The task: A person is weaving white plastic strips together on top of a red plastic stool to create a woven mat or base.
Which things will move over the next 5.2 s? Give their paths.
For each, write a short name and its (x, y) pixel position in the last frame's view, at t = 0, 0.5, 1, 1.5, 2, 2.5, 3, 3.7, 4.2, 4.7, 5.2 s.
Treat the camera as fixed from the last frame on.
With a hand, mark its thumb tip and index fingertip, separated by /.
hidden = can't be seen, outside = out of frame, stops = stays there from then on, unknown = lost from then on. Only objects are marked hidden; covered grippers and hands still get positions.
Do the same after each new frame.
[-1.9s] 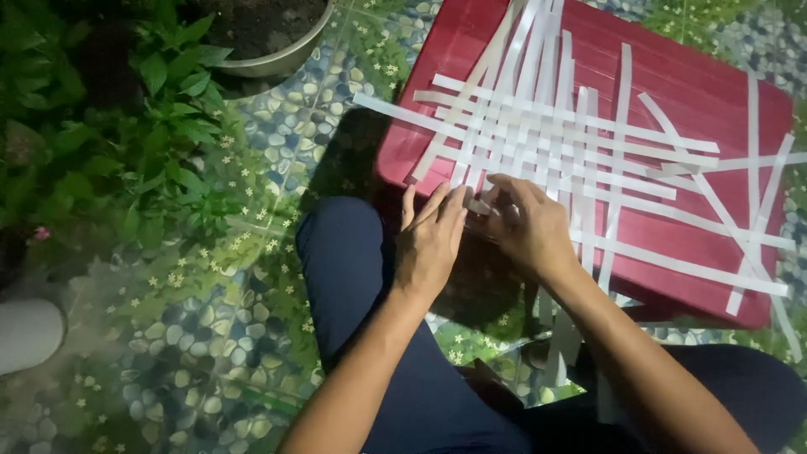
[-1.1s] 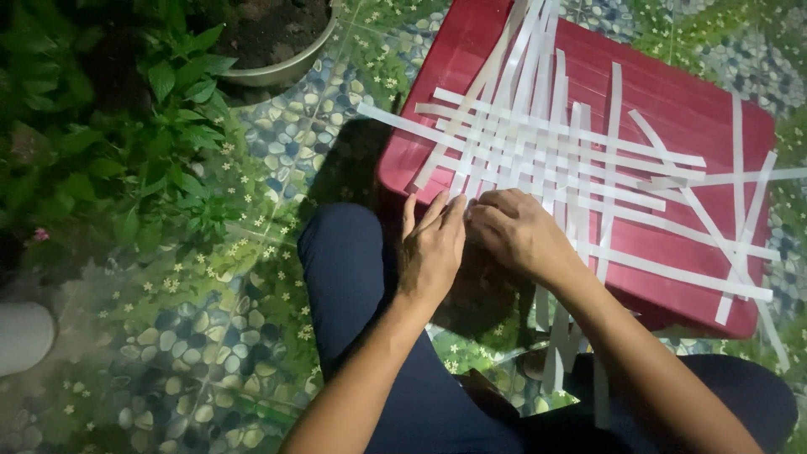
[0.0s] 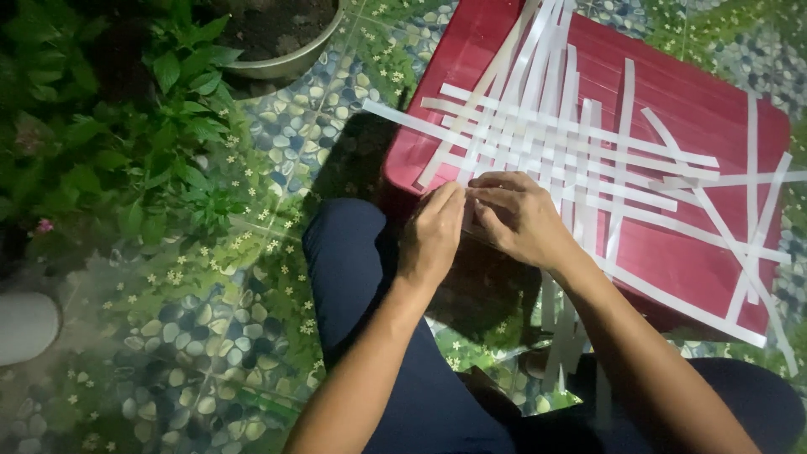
white plastic strip: (608, 269) (606, 266) (621, 283) (681, 322) (709, 344) (602, 271) (592, 265) (600, 271) (617, 267) (616, 249) (603, 231)
left hand: (465, 198)/(467, 188) (453, 187)/(462, 163) (452, 191)/(459, 163) (467, 208)/(456, 189) (469, 213)/(461, 194) (482, 211)/(474, 183) (477, 220)/(477, 198) (471, 229)/(481, 201) (555, 254)/(556, 212) (582, 289)/(594, 252) (574, 291)/(596, 252)
right hand: (478, 208)/(473, 196) (481, 199)/(471, 181) (472, 195)/(474, 170) (472, 192)/(466, 183) (508, 193)/(500, 181) (652, 292)/(652, 261) (631, 277)/(637, 254) (633, 267)/(641, 240) (643, 298)/(637, 280) (638, 274)/(642, 260) (626, 255)/(630, 239)

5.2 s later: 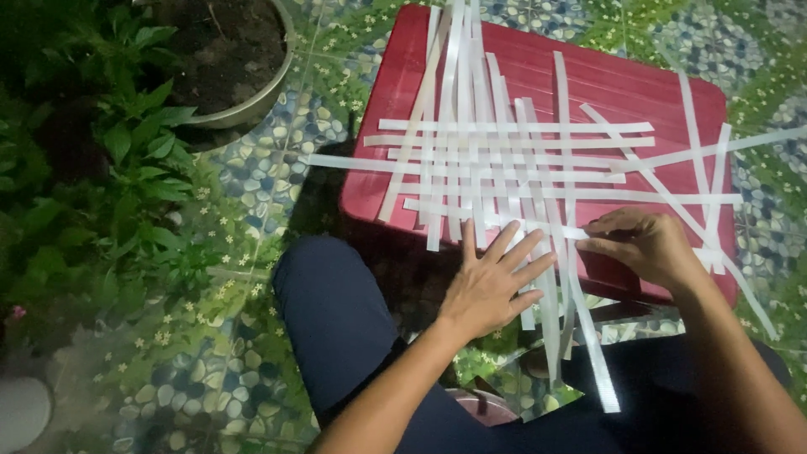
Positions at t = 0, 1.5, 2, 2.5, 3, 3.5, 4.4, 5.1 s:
white plastic strip: (561, 231) (554, 229) (552, 229) (548, 228) (524, 226) (548, 223) (536, 221) (521, 211)
left hand: (543, 294)/(556, 253) (404, 242)/(380, 192) (403, 249)/(388, 193) (414, 244)/(393, 191) (428, 242)/(391, 186) (440, 235)/(398, 184) (454, 244)/(420, 179) (532, 258)/(516, 213)
right hand: (588, 250)/(589, 234) (404, 213)/(402, 209) (411, 207)/(408, 206) (402, 215)/(396, 208) (535, 218)/(517, 195) (615, 239)/(603, 225) (591, 230)/(585, 201) (529, 221)/(518, 214)

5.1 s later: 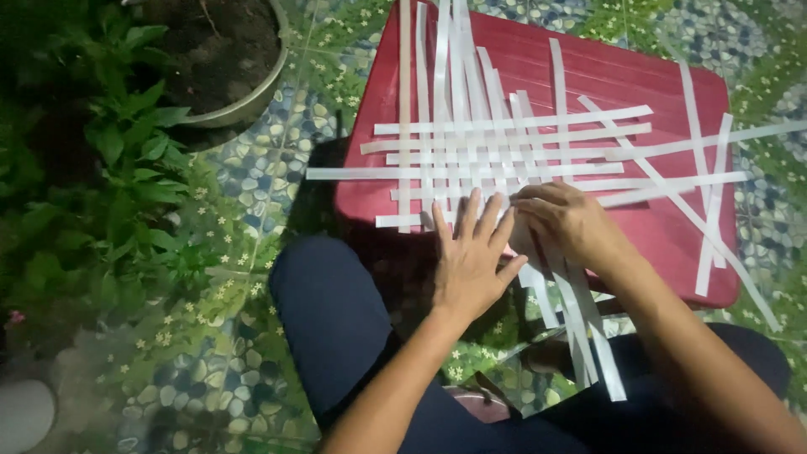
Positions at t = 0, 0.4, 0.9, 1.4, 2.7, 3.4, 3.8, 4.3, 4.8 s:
white plastic strip: (520, 207) (515, 206) (509, 202) (507, 193) (499, 186) (481, 189) (478, 192) (486, 191) (479, 194)
left hand: (531, 254)/(514, 209) (531, 256)/(514, 224) (533, 260)/(510, 246) (525, 249)/(509, 232) (521, 247)/(511, 236) (519, 254)/(506, 253) (520, 249)/(511, 233) (519, 251)/(508, 251) (518, 259)/(506, 255)
right hand: (527, 216)/(516, 210) (523, 206)/(519, 204) (517, 208)/(523, 207) (517, 199)/(521, 195) (510, 182)/(514, 178) (510, 174)/(509, 167) (501, 177)/(501, 162) (497, 188)/(503, 178) (498, 200)/(500, 179)

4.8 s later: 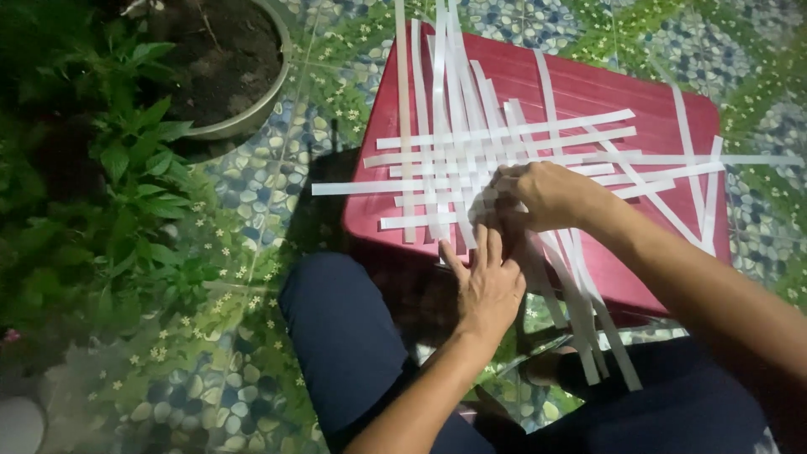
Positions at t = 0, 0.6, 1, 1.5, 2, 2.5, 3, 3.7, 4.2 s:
left hand: (521, 277)/(508, 272) (525, 266)/(515, 252) (527, 266)/(516, 250) (518, 274)/(510, 267) (518, 281)/(514, 264) (514, 285)/(509, 268) (517, 282)/(509, 271) (522, 274)/(511, 271) (505, 285)/(500, 277)
right hand: (501, 219)/(502, 198) (510, 212)/(498, 191) (508, 214)/(501, 192) (502, 211)/(487, 173) (501, 212)/(487, 176) (501, 212)/(488, 177) (490, 202)/(481, 189) (500, 192)/(492, 185) (492, 185)/(494, 186)

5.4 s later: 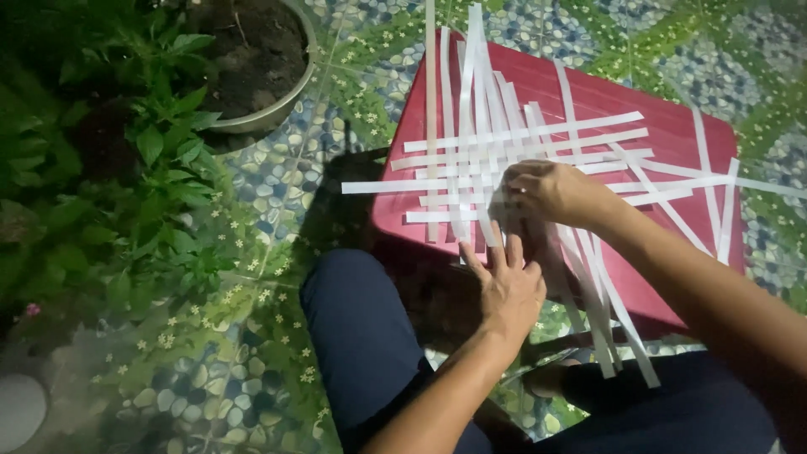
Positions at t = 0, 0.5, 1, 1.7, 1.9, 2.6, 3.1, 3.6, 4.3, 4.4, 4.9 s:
white plastic strip: (498, 212) (495, 215) (492, 214) (486, 214) (486, 211) (496, 205) (492, 203) (483, 208) (482, 202) stops
left hand: (541, 281)/(531, 277) (538, 280)/(528, 277) (539, 275)/(530, 272) (517, 296)/(514, 285) (516, 294)/(514, 285) (526, 294)/(518, 281) (535, 291)/(524, 281) (517, 300)/(513, 293) (533, 266)/(527, 249) (528, 245)/(522, 224) (504, 254)/(482, 243)
right hand: (510, 203)/(509, 193) (514, 204)/(515, 202) (517, 194)/(519, 188) (508, 202)/(506, 190) (505, 199)/(504, 189) (521, 213)/(514, 198) (516, 213)/(510, 203) (492, 211)/(497, 210) (489, 214)/(492, 208) (489, 213)/(494, 207) (498, 209)/(496, 204)

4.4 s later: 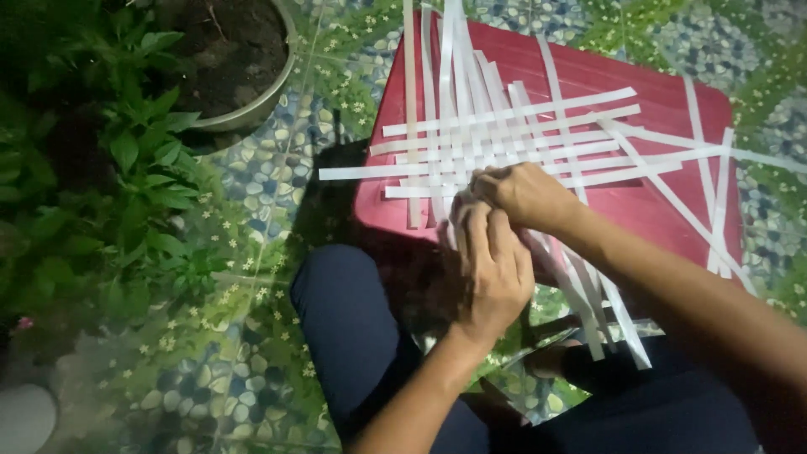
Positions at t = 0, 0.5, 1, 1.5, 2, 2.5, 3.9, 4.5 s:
white plastic strip: (467, 189) (469, 187) (491, 188) (522, 181) (516, 183) (522, 185) (537, 189) (536, 187)
left hand: (509, 233)/(503, 211) (492, 240)/(470, 230) (498, 237)/(493, 219) (511, 251)/(549, 218) (556, 230)/(556, 196) (548, 238)/(533, 218) (520, 254)/(506, 243) (509, 241)/(544, 211)
right hand: (475, 199)/(480, 192) (484, 194)/(483, 190) (502, 190)/(488, 178) (545, 201)/(532, 182) (557, 201)/(536, 173) (535, 154)/(521, 142) (486, 162)/(483, 135) (474, 146)/(475, 116)

